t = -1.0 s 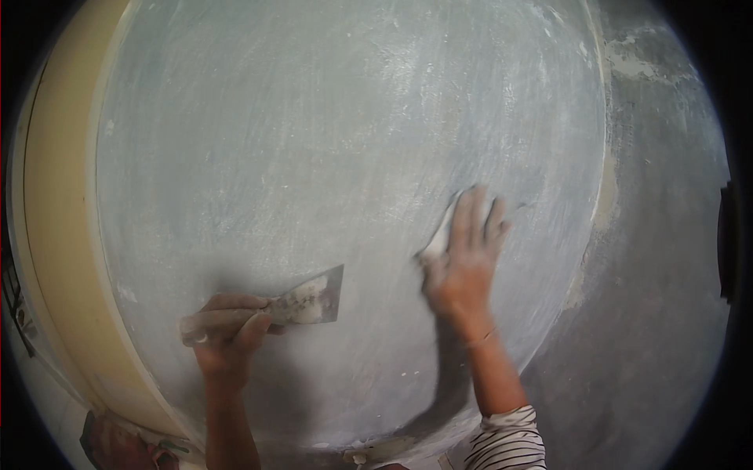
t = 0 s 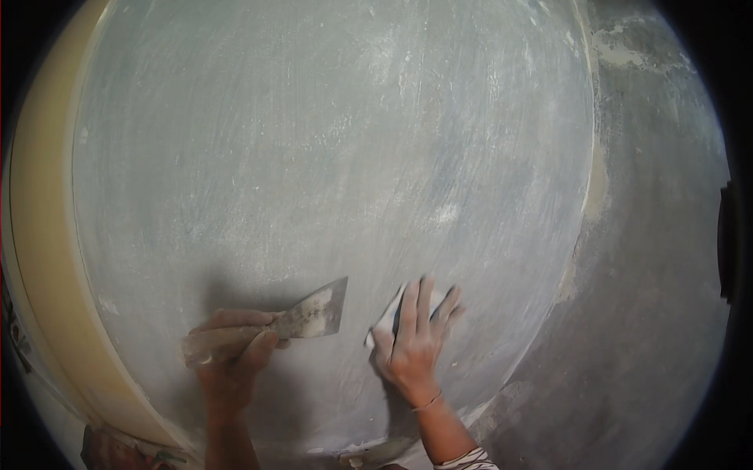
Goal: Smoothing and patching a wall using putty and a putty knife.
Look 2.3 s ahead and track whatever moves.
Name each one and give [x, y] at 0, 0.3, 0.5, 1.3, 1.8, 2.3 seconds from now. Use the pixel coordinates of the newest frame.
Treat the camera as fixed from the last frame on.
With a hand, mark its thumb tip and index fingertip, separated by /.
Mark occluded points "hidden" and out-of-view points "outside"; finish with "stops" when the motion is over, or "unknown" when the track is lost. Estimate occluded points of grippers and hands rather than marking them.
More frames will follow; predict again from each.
putty knife with wooden handle: [273, 328] [275, 326] [273, 321] [284, 316] [280, 312] [274, 295]
white folded sandpaper: [397, 314] [407, 332] [423, 255] [411, 285] [399, 277] [388, 286]
left hand: [270, 334]/[262, 321] [266, 328]/[258, 314] [270, 328]/[262, 314] [277, 321]/[275, 318] [280, 319]/[273, 311] [275, 295]/[267, 287]
right hand: [374, 323]/[412, 283] [391, 333]/[422, 296] [403, 283]/[438, 242] [386, 291]/[436, 253] [371, 292]/[417, 248] [370, 296]/[409, 248]

